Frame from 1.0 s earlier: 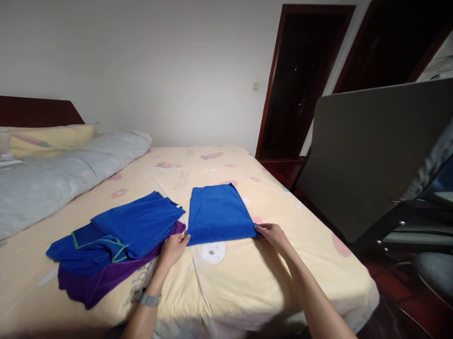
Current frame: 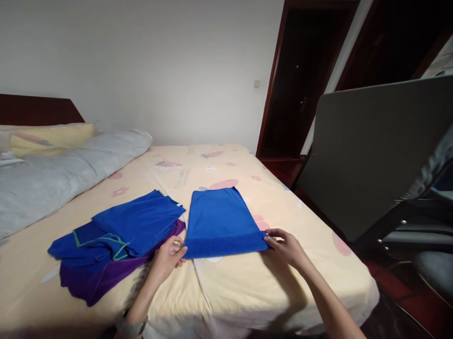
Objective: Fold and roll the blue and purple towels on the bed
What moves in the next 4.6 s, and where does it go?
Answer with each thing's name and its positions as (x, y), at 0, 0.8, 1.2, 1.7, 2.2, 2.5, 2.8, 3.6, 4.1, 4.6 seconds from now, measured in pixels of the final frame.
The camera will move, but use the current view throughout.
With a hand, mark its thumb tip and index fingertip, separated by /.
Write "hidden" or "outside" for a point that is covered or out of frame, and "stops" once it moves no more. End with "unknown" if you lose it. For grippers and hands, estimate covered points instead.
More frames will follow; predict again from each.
left hand: (188, 247)/(182, 246) (214, 265)/(221, 247) (199, 267)/(209, 251) (201, 266)/(210, 249) (207, 267)/(217, 250) (197, 269)/(206, 251) (185, 265)/(200, 252) (190, 229)/(187, 237) (190, 227)/(186, 231) (188, 231)/(184, 234)
right hand: (265, 237)/(264, 234) (225, 262)/(217, 246) (255, 257)/(246, 240) (253, 258)/(245, 240) (242, 260)/(232, 244) (262, 259)/(251, 240) (268, 258)/(255, 244) (257, 226)/(255, 227) (254, 222)/(253, 225) (261, 225)/(258, 230)

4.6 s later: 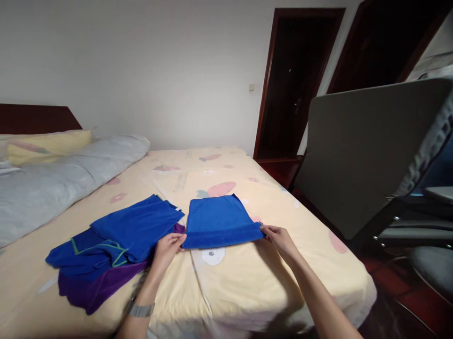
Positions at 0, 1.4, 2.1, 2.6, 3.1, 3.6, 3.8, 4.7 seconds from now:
left hand: (187, 234)/(184, 238) (213, 262)/(221, 246) (203, 265)/(213, 251) (202, 266)/(211, 251) (213, 263)/(221, 249) (190, 264)/(201, 247) (186, 264)/(200, 248) (190, 230)/(188, 239)
right hand: (259, 226)/(257, 231) (225, 261)/(218, 246) (253, 253)/(243, 240) (252, 254)/(242, 240) (232, 258)/(223, 245) (257, 256)/(247, 237) (262, 255)/(247, 238) (254, 222)/(251, 222)

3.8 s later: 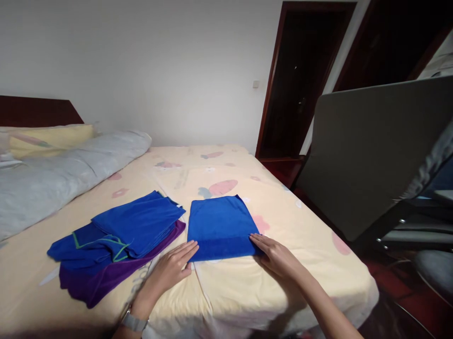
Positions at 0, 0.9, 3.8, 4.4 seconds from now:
blue towel: (222, 228) (220, 217) (224, 244) (226, 244)
left hand: (187, 262)/(201, 246) (191, 227)/(189, 236) (190, 249)/(185, 251) (192, 246)/(187, 245)
right hand: (264, 254)/(249, 236) (255, 221)/(253, 221) (263, 242)/(267, 243) (260, 236)/(261, 242)

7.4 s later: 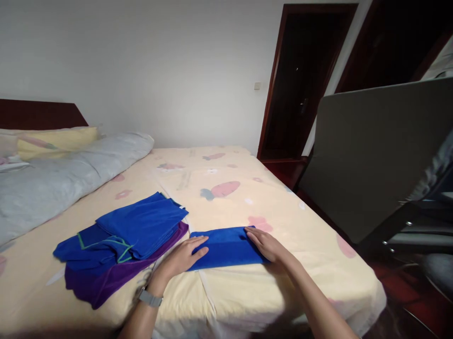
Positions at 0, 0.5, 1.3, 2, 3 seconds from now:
blue towel: (226, 247) (225, 246) (222, 228) (231, 249) (240, 259)
left hand: (204, 250)/(208, 236) (191, 268)/(201, 248) (193, 228)/(192, 224) (192, 259)/(192, 252) (203, 263)/(210, 264)
right hand: (248, 232)/(242, 228) (268, 265)/(253, 244) (254, 224)/(253, 220) (273, 245)/(265, 237) (280, 259)/(266, 249)

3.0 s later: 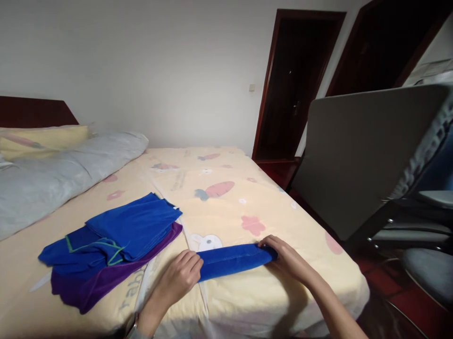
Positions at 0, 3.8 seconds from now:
left hand: (196, 264)/(203, 264) (194, 251)/(196, 248)

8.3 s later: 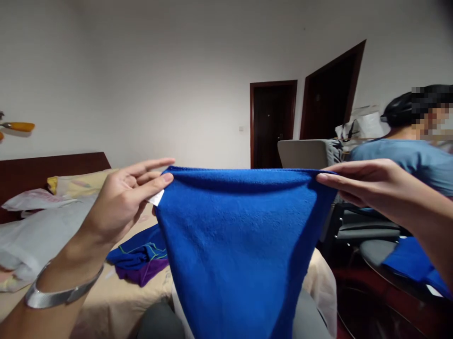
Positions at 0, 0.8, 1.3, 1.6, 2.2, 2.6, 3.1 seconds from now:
blue towel with white tag: (239, 254) (220, 156) (223, 226) (224, 227) (224, 229) stops
left hand: (173, 175)/(172, 160) (182, 126)/(187, 125) (204, 251)/(205, 253) (201, 252)/(201, 253) (204, 253)/(205, 257) (205, 258)/(204, 263) (204, 260)/(202, 266)

